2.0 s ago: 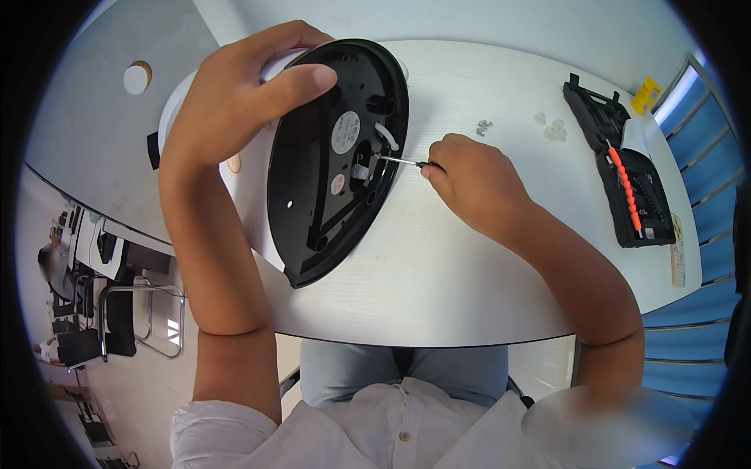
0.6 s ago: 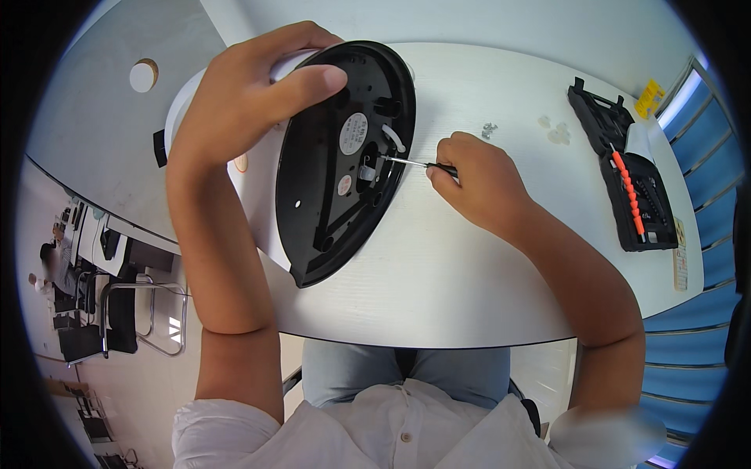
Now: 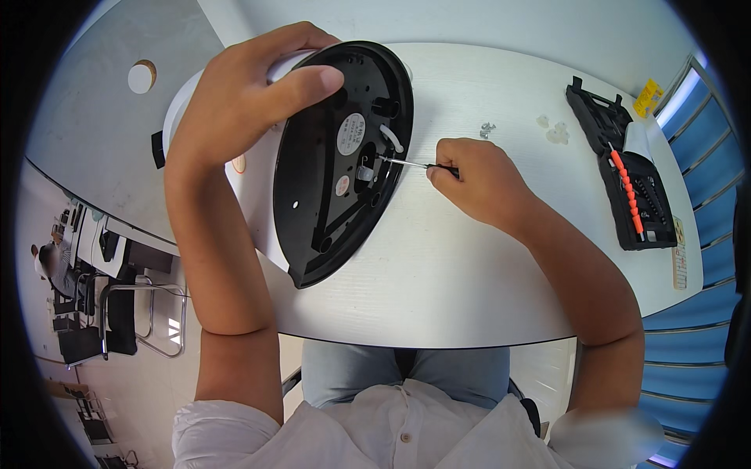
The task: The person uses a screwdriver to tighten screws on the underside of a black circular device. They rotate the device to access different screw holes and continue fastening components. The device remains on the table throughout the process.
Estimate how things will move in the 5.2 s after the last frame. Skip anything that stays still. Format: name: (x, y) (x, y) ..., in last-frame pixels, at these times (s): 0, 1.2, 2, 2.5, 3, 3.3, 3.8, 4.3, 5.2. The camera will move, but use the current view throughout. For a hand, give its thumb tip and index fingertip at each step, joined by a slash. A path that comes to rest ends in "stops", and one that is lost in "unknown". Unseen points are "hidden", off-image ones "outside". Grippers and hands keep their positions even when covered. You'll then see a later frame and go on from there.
black-handled screwdriver: (431, 166) (435, 167) (419, 178) (470, 157) (469, 102) (417, 192) stops
small silver screw: (384, 158) (385, 160) (402, 162) (438, 160) (471, 159) stops
left hand: (328, 83)/(325, 60) (328, 84)/(326, 58) (337, 88)/(323, 60) (332, 84)/(327, 55) (329, 86)/(325, 57) (324, 81)/(322, 56) (373, 86)/(334, 55) (371, 90)/(330, 56) (333, 85)/(323, 57)
right hand: (437, 174)/(453, 178) (422, 181)/(437, 174) (409, 171)/(414, 163) (474, 165)/(485, 162) (475, 118)/(474, 131) (425, 203)/(439, 204) (431, 196)/(455, 204) (429, 195)/(450, 202) (424, 202)/(442, 198)

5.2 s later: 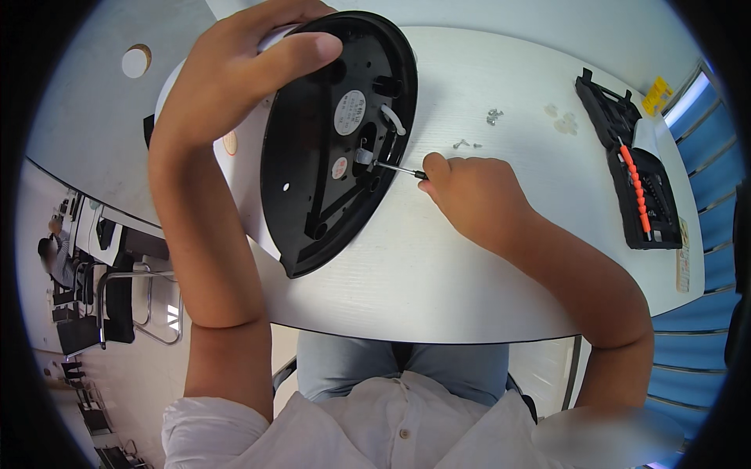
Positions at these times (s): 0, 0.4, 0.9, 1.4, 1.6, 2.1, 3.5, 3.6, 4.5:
right hand: (427, 189)/(446, 185) (432, 177)/(449, 197) (429, 178)/(442, 174) (428, 183)/(443, 183) (426, 181)/(434, 165) (424, 189)/(438, 183) (433, 190)/(444, 187) (433, 190)/(441, 183) (437, 191)/(440, 183)

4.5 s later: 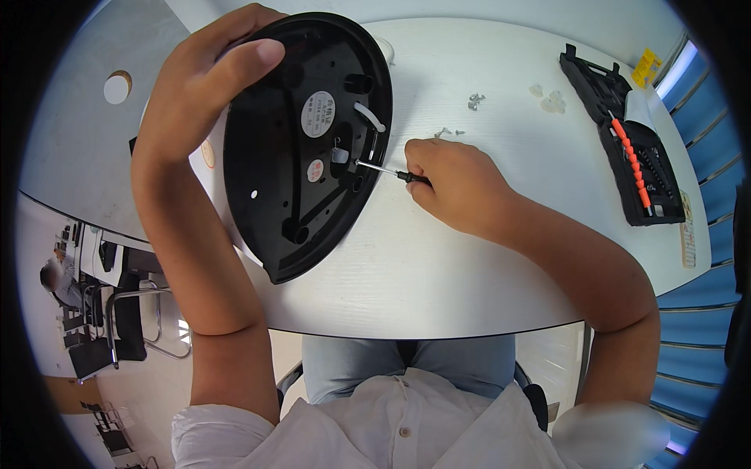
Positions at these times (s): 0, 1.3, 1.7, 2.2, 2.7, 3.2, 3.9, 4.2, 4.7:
black-handled screwdriver: (404, 176) (379, 148) (371, 147) (371, 152) (373, 153) (369, 157) stops
right hand: (420, 184)/(423, 175) (365, 165)/(377, 169) (363, 167)/(377, 168) (364, 162)/(378, 167) (365, 164)/(376, 165) (364, 163)/(375, 160) (364, 164)/(375, 160) (364, 166)/(376, 162) (367, 170)/(377, 165)

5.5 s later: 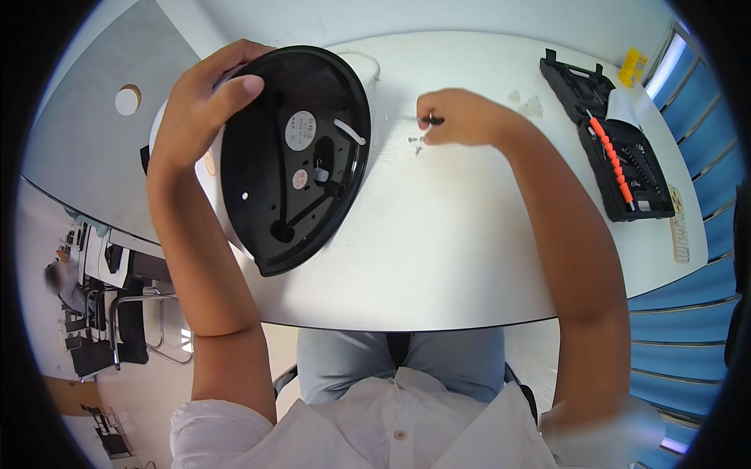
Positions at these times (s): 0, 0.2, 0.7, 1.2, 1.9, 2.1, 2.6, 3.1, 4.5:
white fan with round black base: (296, 156) (296, 153) (295, 156) (291, 157) (284, 154) (285, 153) (291, 165) (289, 170) (293, 172)
black-handled screwdriver: (433, 121) (438, 129) (460, 162) stops
left hand: (255, 87)/(272, 67) (257, 74)/(275, 61) (256, 76)/(276, 66) (258, 73)/(277, 67) (244, 65)/(269, 56) (242, 65)/(267, 56) (251, 90)/(278, 62) (244, 98)/(270, 62) (234, 88)/(270, 60)
right hand: (430, 141)/(430, 128) (444, 137)/(443, 134) (367, 168)/(360, 156) (317, 180)/(320, 167) (316, 173)/(320, 166) (315, 168)/(320, 162) (319, 175)/(323, 168) (315, 177)/(321, 173) (317, 180)/(324, 176)

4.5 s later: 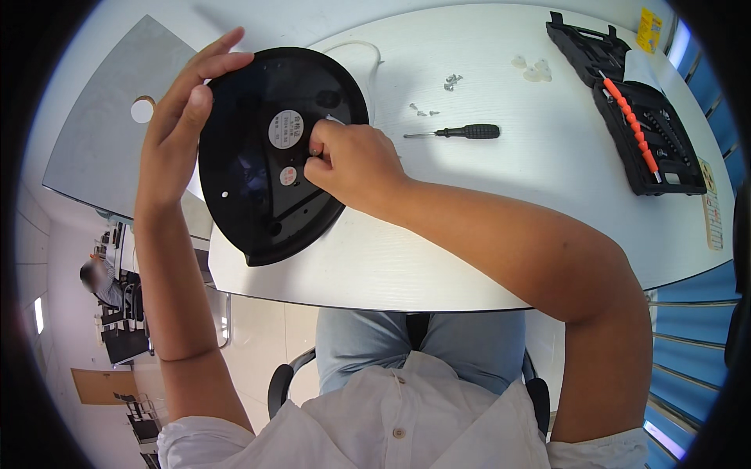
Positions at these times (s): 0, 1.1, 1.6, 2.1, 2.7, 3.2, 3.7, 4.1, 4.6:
white fan with round black base: (283, 154) (276, 155) (278, 134) (274, 134) (270, 128) (231, 138) (199, 133) (158, 152) (152, 171)
left hand: (208, 89)/(245, 58) (247, 194)/(260, 144) (262, 149)/(275, 130) (291, 148)/(289, 149) (297, 133)/(297, 132) (251, 160)/(243, 156) (219, 151)/(204, 152) (183, 164)/(164, 167) (174, 198)/(151, 198)
right hand: (315, 160)/(322, 155) (309, 170)/(316, 160) (307, 154)/(316, 146) (308, 150)/(311, 145) (305, 141)/(306, 141) (332, 53)/(334, 29) (275, 123)/(290, 77) (219, 135)/(236, 17) (189, 80)/(183, 60)

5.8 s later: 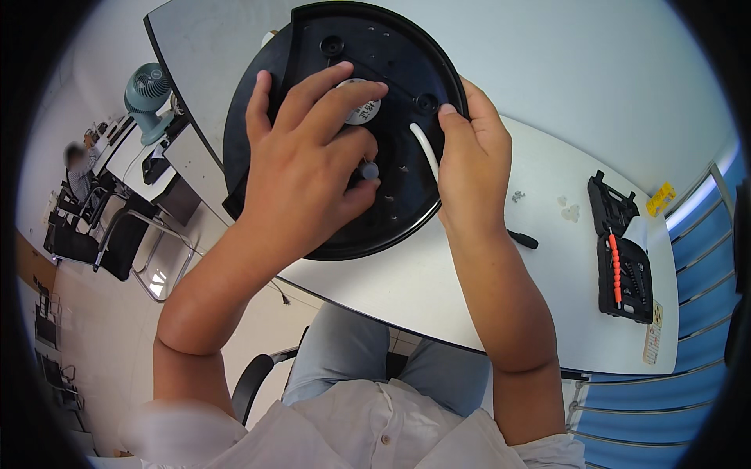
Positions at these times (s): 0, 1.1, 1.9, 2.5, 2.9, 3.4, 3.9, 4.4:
white fan with round black base: (345, 131) (348, 130) (357, 133) (352, 137) (345, 140) (316, 139) (303, 130) (295, 137)
left hand: (352, 177)/(354, 165) (345, 164)/(348, 150) (366, 167)/(367, 148) (355, 174)/(351, 157) (350, 171)/(348, 155) (335, 154)/(329, 148) (329, 130)/(313, 125) (317, 122)/(299, 110)
right hand: (447, 108)/(439, 77) (391, 141)/(394, 126) (395, 157)/(393, 155) (394, 154)/(387, 155) (376, 148)/(379, 152) (386, 158)/(379, 123) (391, 138)/(457, 81) (372, 192)/(404, 122)

